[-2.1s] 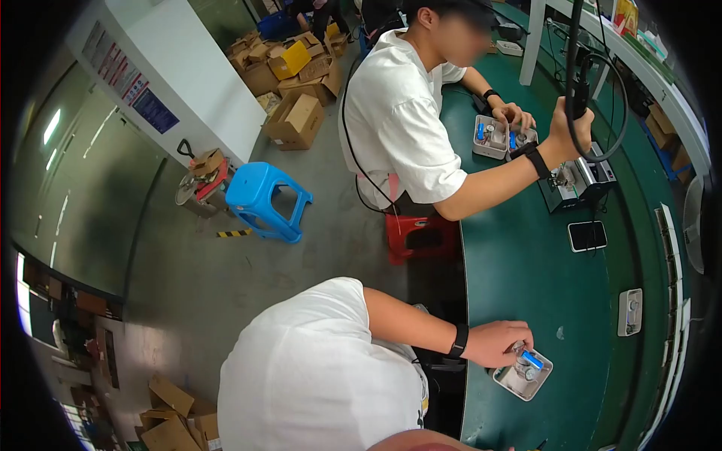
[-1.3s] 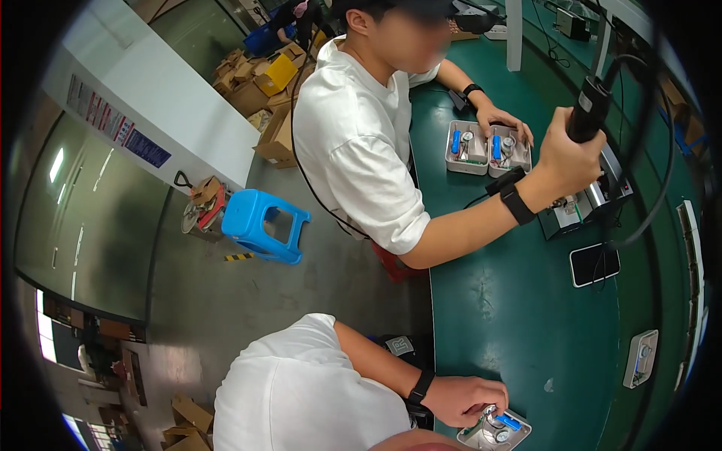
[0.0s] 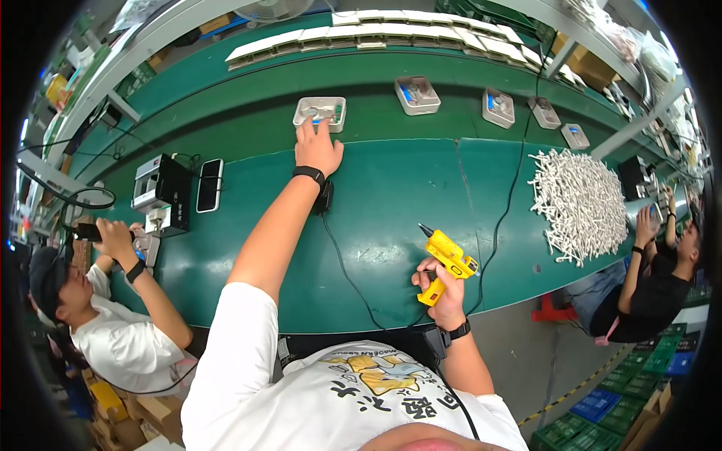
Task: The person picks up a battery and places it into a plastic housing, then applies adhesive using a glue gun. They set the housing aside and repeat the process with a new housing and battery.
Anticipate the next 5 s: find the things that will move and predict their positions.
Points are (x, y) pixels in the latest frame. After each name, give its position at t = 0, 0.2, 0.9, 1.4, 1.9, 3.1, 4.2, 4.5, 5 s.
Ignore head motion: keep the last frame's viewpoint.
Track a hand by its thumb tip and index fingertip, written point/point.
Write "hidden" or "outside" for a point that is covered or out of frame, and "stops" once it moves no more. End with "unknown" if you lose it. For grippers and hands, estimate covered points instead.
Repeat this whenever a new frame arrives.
yellow glue gun: (447, 259) (447, 259) (447, 259) (454, 250) (440, 258) (339, 276) (312, 283) (341, 277) (342, 280)
white plastic housing: (320, 114) (319, 114) (312, 120) (281, 299) (287, 300) (269, 305) (271, 300) stops
blue cylindrical battery: (317, 122) (315, 122) (299, 118) (292, 283) (296, 283) (281, 290) (261, 270) (270, 282) (277, 283)
left hand: (332, 138)/(320, 117) (325, 137)/(309, 116) (320, 140)/(308, 136) (281, 307)/(271, 304) (284, 286)/(277, 287) (273, 292)/(268, 297) (254, 276)/(252, 278) (267, 285)/(260, 289) (276, 287)/(267, 289)

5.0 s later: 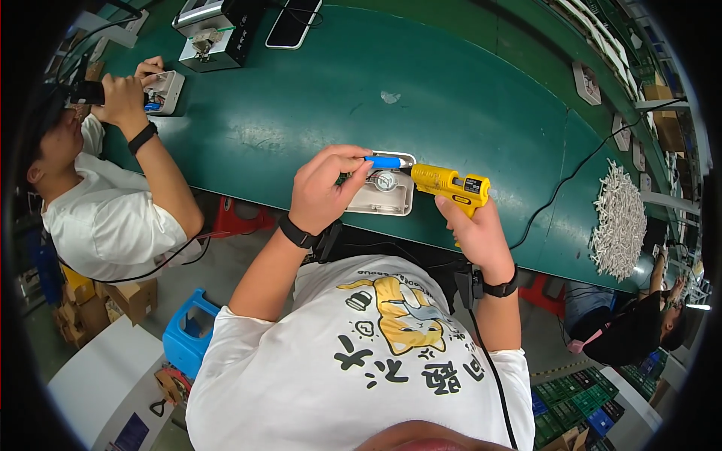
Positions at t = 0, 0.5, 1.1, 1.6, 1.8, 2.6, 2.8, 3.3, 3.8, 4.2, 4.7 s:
yellow glue gun: (451, 186) (457, 186) (449, 186) (449, 191) (453, 196) (425, 188) (412, 184) (512, 209) (527, 206) (533, 204) (536, 191)
white plastic housing: (378, 184) (381, 194) (394, 199) (401, 197) (394, 191) (363, 192) (363, 199) (412, 208) (535, 31) stops
blue cylindrical battery: (382, 162) (383, 168) (393, 174) (397, 172) (393, 170) (363, 172) (357, 178) (410, 183) (526, 18) stops
left hand: (366, 166)/(357, 165) (367, 161)/(354, 162) (365, 161)/(369, 149) (363, 161)/(366, 154) (363, 162)/(365, 153) (345, 176)/(366, 152) (348, 174)/(365, 152) (354, 209)/(357, 152) (437, 72)/(427, 32) (399, 91)/(402, 83) (354, 85)/(359, 84)
right hand: (438, 199)/(437, 192) (444, 199)/(441, 191) (436, 202)/(436, 192) (435, 208)/(435, 199) (438, 212)/(438, 201) (411, 205)/(411, 195) (402, 197)/(401, 188) (507, 214)/(497, 211) (523, 207)/(511, 204) (525, 208)/(509, 207) (529, 198)/(519, 188)

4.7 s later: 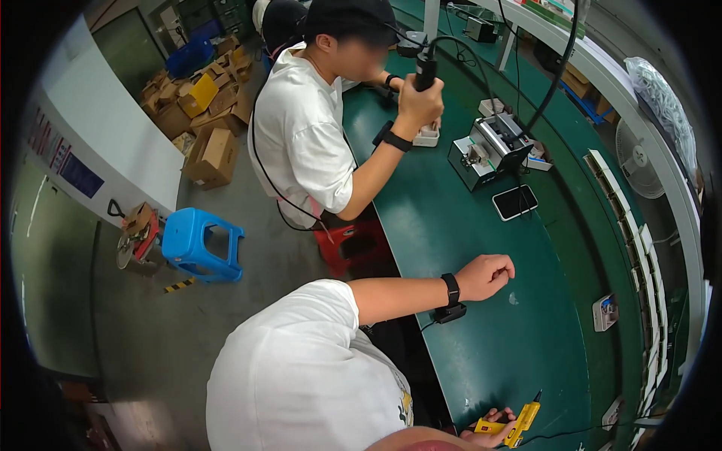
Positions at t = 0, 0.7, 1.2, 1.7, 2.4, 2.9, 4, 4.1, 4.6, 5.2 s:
yellow glue gun: (522, 424) (516, 426) (510, 425) (508, 425) (511, 424) (510, 425) (476, 363) (476, 363) (481, 397) (478, 402)
white plastic housing: (537, 156) (537, 156) (542, 165) (568, 209) (497, 343) (474, 358) (463, 353) (463, 353) (466, 362) (462, 362)
blue cylindrical battery: hidden hidden hidden hidden (487, 328) (468, 345) (469, 300) (469, 300) (471, 346) (465, 350)
left hand: (504, 274)/(507, 276) (502, 253)/(507, 253) (540, 196)/(535, 184) (555, 205)/(559, 206) (491, 323)/(505, 323) (471, 338)/(474, 335) (470, 316)/(474, 308) (470, 316)/(474, 308) (472, 343)/(485, 340) (466, 347)/(476, 344)
right hand: (515, 424)/(514, 415) (510, 424)/(505, 417) (503, 426)/(499, 420) (503, 424)/(499, 418) (504, 424)/(501, 417) (505, 423)/(502, 416) (465, 369)/(471, 364) (465, 369)/(469, 364) (469, 398)/(470, 395) (466, 402)/(470, 396)

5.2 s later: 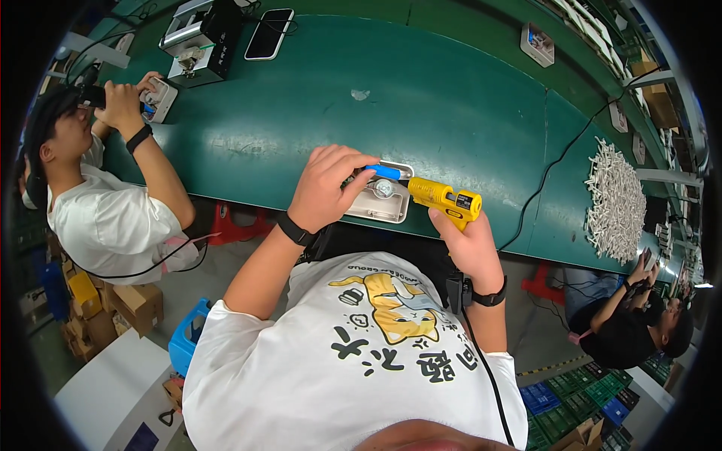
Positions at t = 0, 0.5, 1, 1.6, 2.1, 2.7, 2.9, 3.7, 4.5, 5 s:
yellow glue gun: (444, 200) (445, 189) (447, 200) (447, 193) (414, 182) (484, 177) (508, 194) (502, 191) stops
white plastic housing: (378, 192) (378, 192) (375, 180) (365, 172) (349, 164) (363, 155) (410, 98) (501, 9) stops
white plastic housing: outside outside outside outside outside outside outside outside (344, 30) (387, 159)
blue cylindrical battery: (382, 171) (386, 175) (382, 161) (368, 153) (347, 144) (362, 135) (402, 84) (490, 1) stops
blue cylindrical battery: hidden hidden hidden hidden hidden outside outside outside (371, 21) (411, 142)
left hand: (368, 175)/(372, 163) (368, 163)/(370, 156) (367, 167)/(372, 160) (355, 171)/(370, 156) (346, 174)/(365, 154) (336, 163)/(350, 149) (367, 108)/(376, 96) (314, 9)/outside (352, 57)/(362, 51) (380, 137)/(379, 129)
right hand: (433, 213)/(433, 202) (432, 203)/(431, 196) (434, 211)/(433, 205) (433, 205)/(427, 196) (404, 198)/(403, 205) (473, 188)/(460, 180) (502, 198)/(489, 197) stops

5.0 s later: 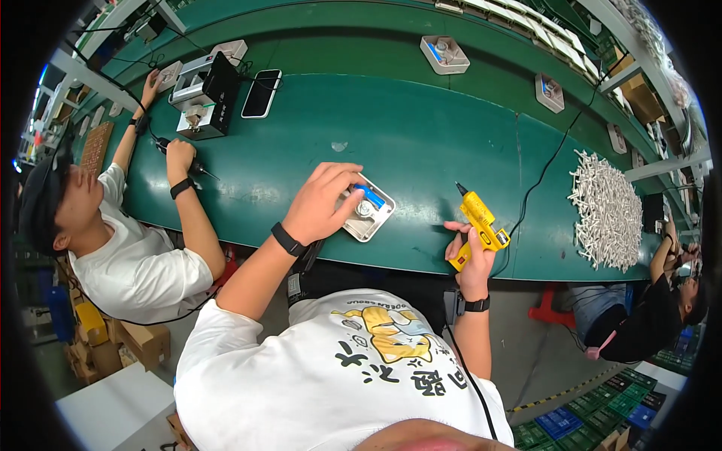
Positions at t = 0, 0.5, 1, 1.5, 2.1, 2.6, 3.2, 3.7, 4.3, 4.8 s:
yellow glue gun: (479, 222) (470, 225) (393, 214) (400, 214) (421, 221) (430, 222) (424, 218) (423, 223) (390, 222) (388, 215)
white plastic housing: (363, 209) (356, 226) (347, 219) (341, 220) (340, 230) (342, 231) (343, 229) (340, 227) (335, 230) (334, 227)
blue cylindrical battery: (369, 195) (360, 210) (334, 186) (333, 190) (338, 212) (344, 217) (345, 215) (341, 211) (331, 215) (324, 214)
left hand: (358, 189)/(356, 182) (345, 209)/(338, 206) (334, 203)/(330, 202) (339, 204)/(333, 204) (346, 210)/(347, 199) (349, 213)/(349, 203) (351, 210)/(356, 199) (350, 209)/(357, 199) (340, 221)/(359, 200) (335, 218)/(353, 200)
right hand: (474, 228)/(464, 227) (466, 232)/(456, 233) (387, 228)/(382, 228) (393, 229)/(389, 230) (411, 233)/(411, 237) (419, 232)/(415, 232) (413, 232)/(413, 233) (413, 237)/(413, 241) (384, 238)/(381, 240) (384, 227)/(379, 221)

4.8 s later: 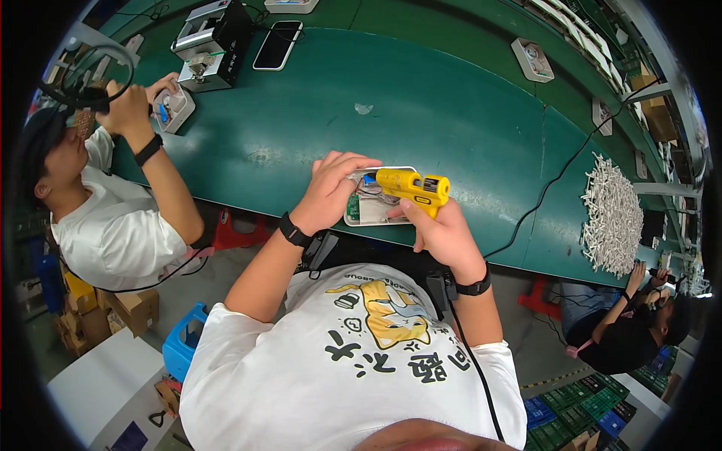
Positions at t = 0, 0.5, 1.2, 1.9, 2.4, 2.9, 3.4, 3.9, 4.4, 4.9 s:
yellow glue gun: (413, 187) (510, 215) (503, 214) (504, 213) (505, 208) (507, 208) (437, 179) (424, 178) (458, 186) (460, 190)
white plastic housing: (380, 196) (449, 131) (518, 24) stops
white plastic housing: (291, 5) (291, 5) outside (358, 0) (400, 164) (394, 175) (398, 176) stops
blue cylindrical battery: (371, 178) (465, 116) (511, 16) stops
blue cylindrical battery: hidden outside outside (351, 54) (412, 144) (403, 154) (389, 127) (392, 135) (403, 148) (411, 159)
left hand: (351, 184)/(373, 166) (383, 113)/(396, 107) (331, 23)/(325, 5) (364, 19)/(351, 12) (370, 187)/(366, 179) (375, 168)/(361, 160) (371, 151)/(360, 154) (377, 158)/(363, 161) (384, 167)/(370, 166) (387, 171)/(382, 162)
right hand: (409, 200)/(401, 192) (503, 223)/(492, 221) (497, 219)/(487, 218) (497, 216)/(487, 215) (500, 214)/(489, 212) (499, 214)/(489, 211) (433, 191)/(422, 184) (418, 193)/(412, 196) (446, 198)/(442, 201) (449, 203)/(445, 208)

